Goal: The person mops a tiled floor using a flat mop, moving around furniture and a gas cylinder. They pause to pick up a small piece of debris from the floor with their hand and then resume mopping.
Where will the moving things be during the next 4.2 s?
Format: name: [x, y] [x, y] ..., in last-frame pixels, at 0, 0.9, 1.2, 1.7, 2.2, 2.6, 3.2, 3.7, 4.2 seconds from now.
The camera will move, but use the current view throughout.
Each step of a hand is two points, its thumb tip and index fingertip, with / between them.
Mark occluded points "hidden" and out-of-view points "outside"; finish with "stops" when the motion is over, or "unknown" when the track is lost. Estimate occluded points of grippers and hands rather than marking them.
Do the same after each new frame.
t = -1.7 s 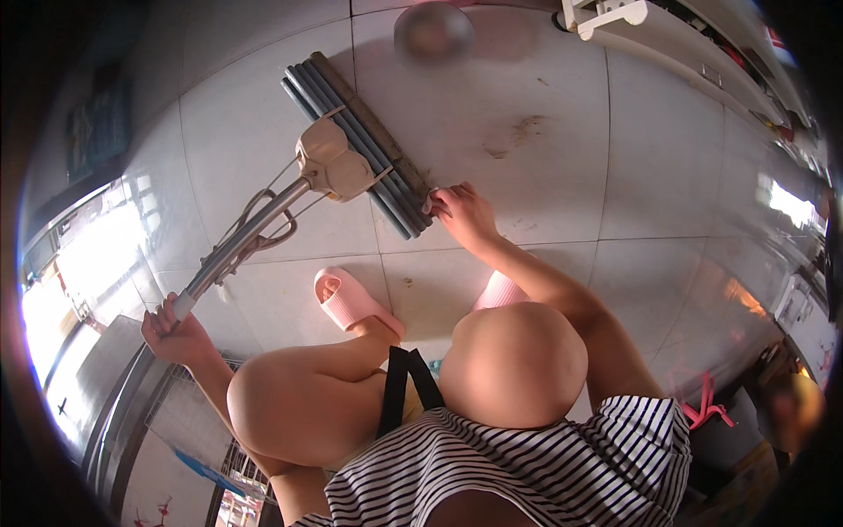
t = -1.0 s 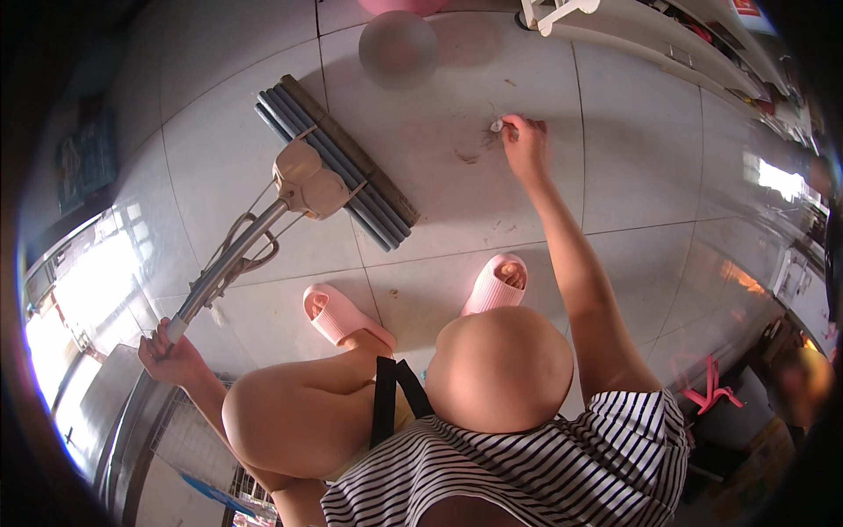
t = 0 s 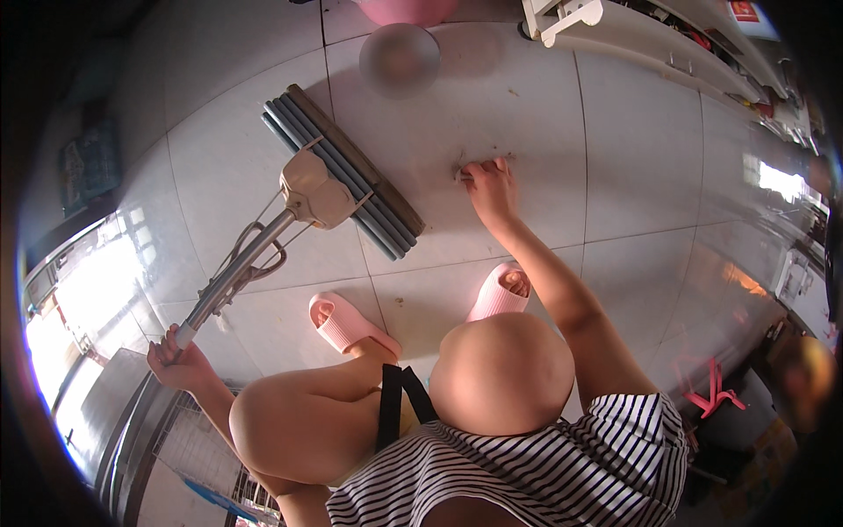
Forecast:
sponge mop with metal handle: [259, 242] [261, 245] [257, 249] [241, 259] [148, 345] [112, 458] hidden hidden hidden
wad of white paper scraps and hair: [465, 173] [518, 81] outside hidden hidden hidden hidden hidden hidden
left hand: [151, 343]/[164, 361] [150, 344]/[164, 356] [148, 343]/[166, 360] [144, 351]/[162, 361] [142, 394]/[143, 370] [117, 382]/[146, 366] [88, 321]/[159, 330] unknown
right hand: [471, 180]/[470, 174] [530, 82]/[512, 58] outside unknown

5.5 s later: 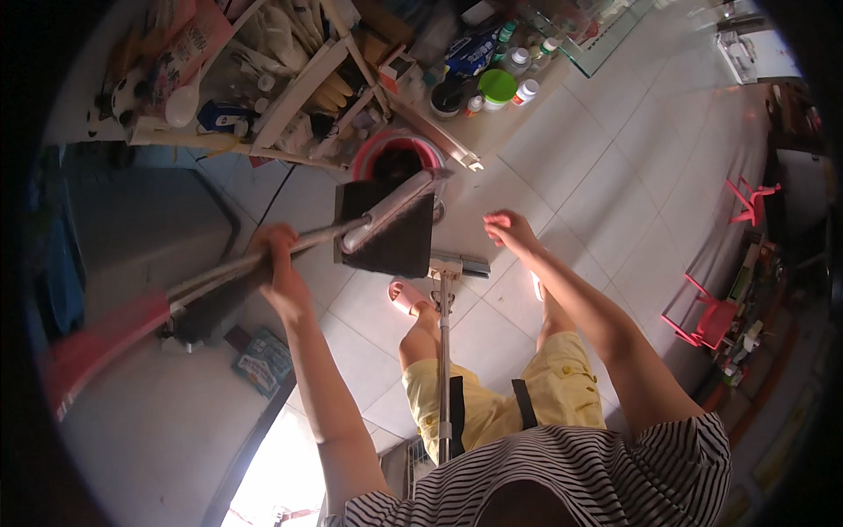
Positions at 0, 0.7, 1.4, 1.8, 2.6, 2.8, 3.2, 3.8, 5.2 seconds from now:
sponge mop with metal handle: [445, 369] [445, 369] [426, 368] [416, 387] [505, 370] [526, 322] [467, 297] [384, 381] [567, 368]
pink broom and black dustpan set: [356, 227] [363, 155] [376, 139] stops
left hand: [278, 237]/[282, 245] [330, 121]/[296, 109] [411, 444]/[392, 429] [372, 479]/[360, 464] [413, 465]/[406, 461] [449, 402]/[444, 399] [399, 383]/[393, 380] [299, 483]/[293, 482] [455, 420]/[443, 416]
right hand: [488, 223]/[486, 220] [483, 284]/[481, 280] [412, 365]/[433, 362] [408, 362]/[410, 374] [448, 345]/[453, 346] [492, 285]/[496, 285] [450, 281]/[463, 278] [355, 403]/[357, 403] [528, 344]/[524, 348]

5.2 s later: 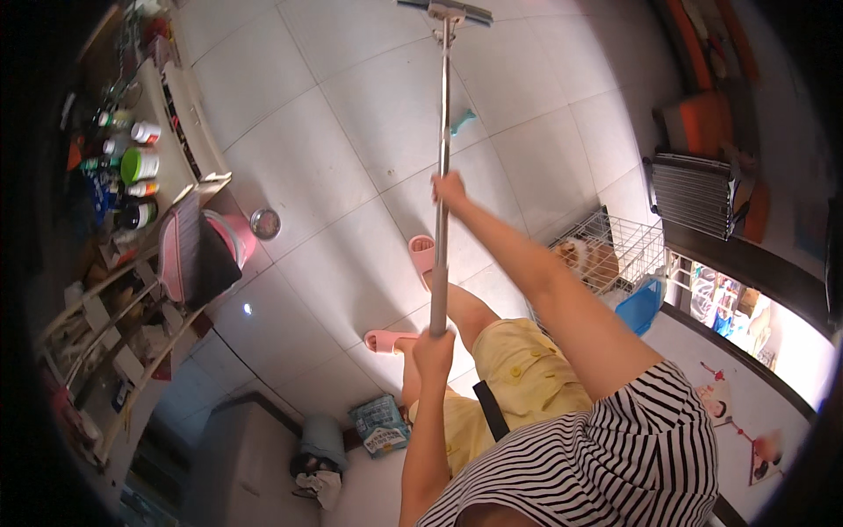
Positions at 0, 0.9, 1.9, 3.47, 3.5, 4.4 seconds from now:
sponge mop with metal handle: [444, 158] [403, 204] [386, 167] [385, 151] [390, 157] [570, 111]
teal bone-shaped dog toy: [462, 121] [462, 121] [489, 161] [613, 292] stops
left hand: [452, 331]/[444, 338] [357, 402]/[352, 407] [343, 390]/[339, 390] [339, 375]/[335, 380] [343, 374]/[340, 379] [535, 194]/[519, 199]
right hand: [435, 179]/[439, 186] [423, 212]/[422, 219] [492, 170]/[494, 170] [512, 258]/[512, 255] [492, 246]/[491, 246] [548, 113]/[552, 117]

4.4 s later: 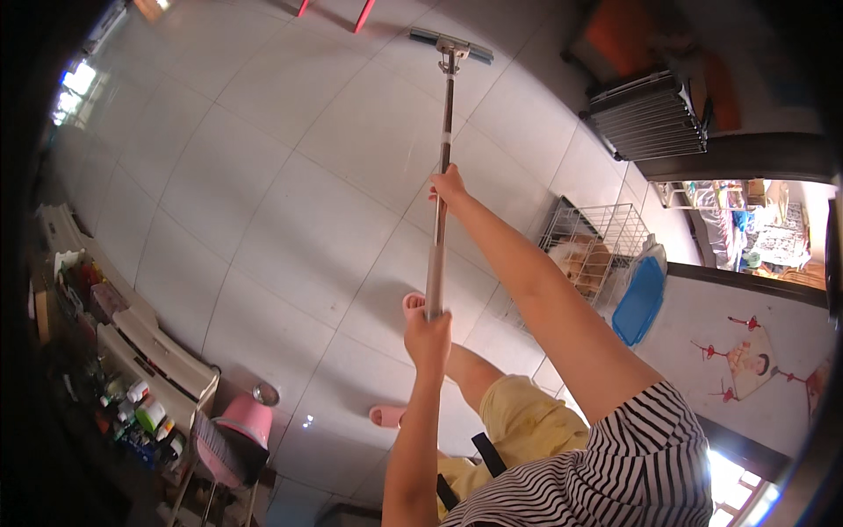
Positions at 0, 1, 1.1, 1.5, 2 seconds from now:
sponge mop with metal handle: [444, 171] [433, 262] [471, 215] [484, 233] [391, 400]
left hand: [440, 316]/[429, 324] [435, 427]/[424, 429] [462, 353]/[449, 358] [464, 362]/[449, 363] outside
right hand: [429, 179]/[437, 178] [426, 305]/[427, 312] [458, 229]/[459, 240] [465, 240]/[474, 242] [380, 474]/[384, 469]

